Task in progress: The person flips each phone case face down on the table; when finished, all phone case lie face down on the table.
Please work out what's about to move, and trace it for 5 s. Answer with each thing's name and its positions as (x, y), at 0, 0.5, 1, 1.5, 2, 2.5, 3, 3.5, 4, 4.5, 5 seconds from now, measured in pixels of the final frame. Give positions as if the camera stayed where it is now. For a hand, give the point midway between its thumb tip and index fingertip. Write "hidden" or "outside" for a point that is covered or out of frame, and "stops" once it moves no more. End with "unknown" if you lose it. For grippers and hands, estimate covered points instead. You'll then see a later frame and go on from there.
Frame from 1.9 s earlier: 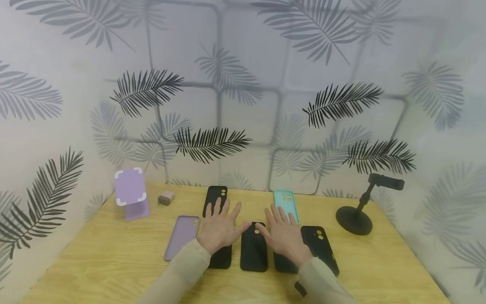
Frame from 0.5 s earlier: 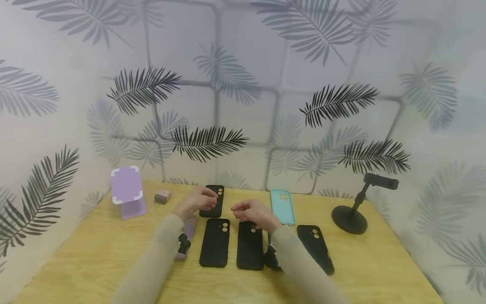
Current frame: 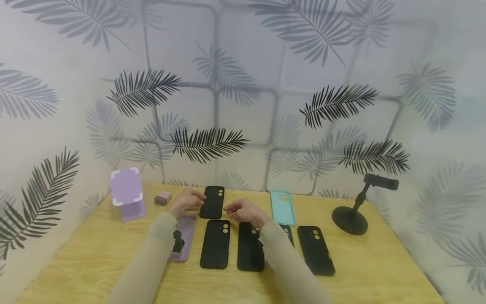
left hand: (208, 197) (206, 197) (213, 193) (220, 191) (221, 194) (214, 197) (208, 197) (208, 193) (225, 193) (245, 198) (261, 200)
right hand: (230, 208) (228, 208) (224, 205) (224, 196) (223, 196) (229, 199) (227, 204) (228, 203) (239, 201) (266, 202) (285, 206)

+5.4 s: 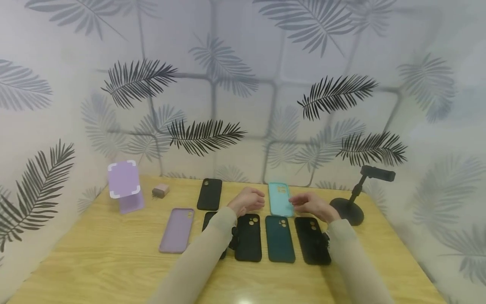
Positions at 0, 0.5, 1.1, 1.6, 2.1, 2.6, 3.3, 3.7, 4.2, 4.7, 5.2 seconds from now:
light blue phone case: (281, 199) (280, 199) (274, 198) (272, 195) (274, 193) (276, 194) (277, 200) stops
left hand: (264, 195) (267, 197) (265, 194) (268, 191) (273, 192) (271, 195) (267, 197) (266, 194) (261, 192) (243, 190) (223, 199)
right hand: (290, 201) (289, 202) (283, 198) (278, 193) (274, 190) (280, 191) (285, 200) (286, 199) (277, 196) (254, 203) (240, 210)

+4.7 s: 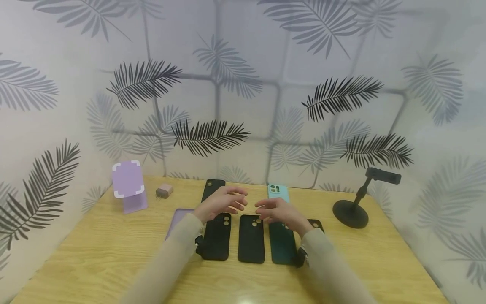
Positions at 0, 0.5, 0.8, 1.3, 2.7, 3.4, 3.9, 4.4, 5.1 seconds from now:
lavender phone case: (178, 225) (178, 225) (178, 225) (178, 225) (183, 227) (189, 226) (185, 227) (187, 227) (185, 231)
left hand: (247, 191) (226, 200) (213, 203) (193, 209) (183, 210) (195, 206) (194, 213) (190, 218) (184, 219)
right hand: (257, 204) (243, 211) (235, 217) (218, 221) (196, 230) (190, 227) (193, 225) (199, 219) (199, 229)

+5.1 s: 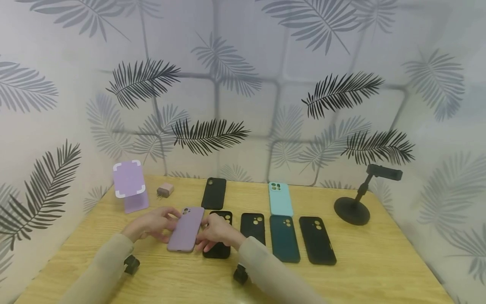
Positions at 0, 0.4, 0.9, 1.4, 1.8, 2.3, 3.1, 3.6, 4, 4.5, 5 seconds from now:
black phone case: (217, 239) (217, 239) (217, 239) (217, 239) (217, 239) (217, 234) (215, 228) (216, 228) (220, 228) (220, 231) (219, 232)
left hand: (185, 218) (183, 217) (194, 209) (206, 212) (212, 215) (212, 208) (219, 202) (224, 204) (222, 212) (217, 213) (216, 211)
right hand: (200, 228) (203, 223) (219, 217) (229, 218) (231, 218) (231, 218) (219, 215) (224, 211) (231, 212) (234, 218) (235, 219)

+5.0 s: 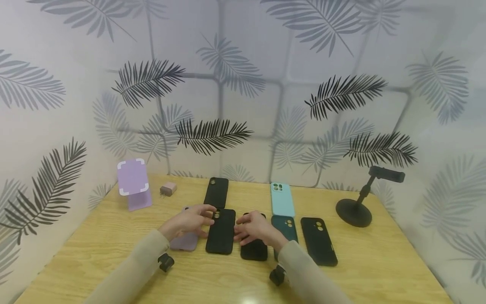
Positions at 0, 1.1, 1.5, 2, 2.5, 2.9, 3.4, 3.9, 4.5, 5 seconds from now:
black phone case: (254, 239) (254, 239) (253, 236) (248, 230) (250, 228) (253, 229) (256, 231) (255, 232) (254, 235) (254, 236)
left hand: (219, 210) (241, 215) (244, 215) (245, 210) (253, 208) (253, 213) (252, 215) (249, 216) (249, 215) (252, 211)
right hand: (237, 218) (267, 216) (266, 219) (256, 217) (250, 215) (257, 212) (265, 219) (265, 221) (265, 225) (275, 222)

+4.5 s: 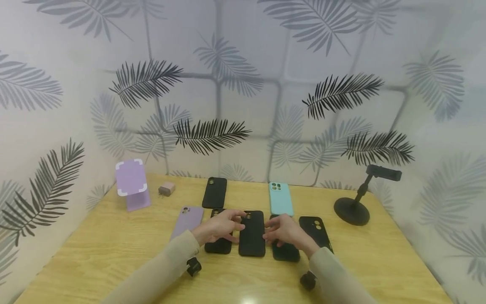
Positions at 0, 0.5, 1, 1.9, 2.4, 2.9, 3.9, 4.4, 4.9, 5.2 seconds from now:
dark teal phone case: (285, 243) (285, 243) (285, 243) (283, 236) (281, 234) (282, 231) (287, 234) (285, 237) stops
left hand: (247, 215) (250, 210) (267, 217) (273, 217) (272, 213) (279, 214) (273, 219) (271, 220) (277, 218) (290, 224)
right hand: (263, 224) (273, 222) (290, 223) (290, 225) (285, 226) (280, 220) (292, 222) (292, 226) (301, 223) (319, 226)

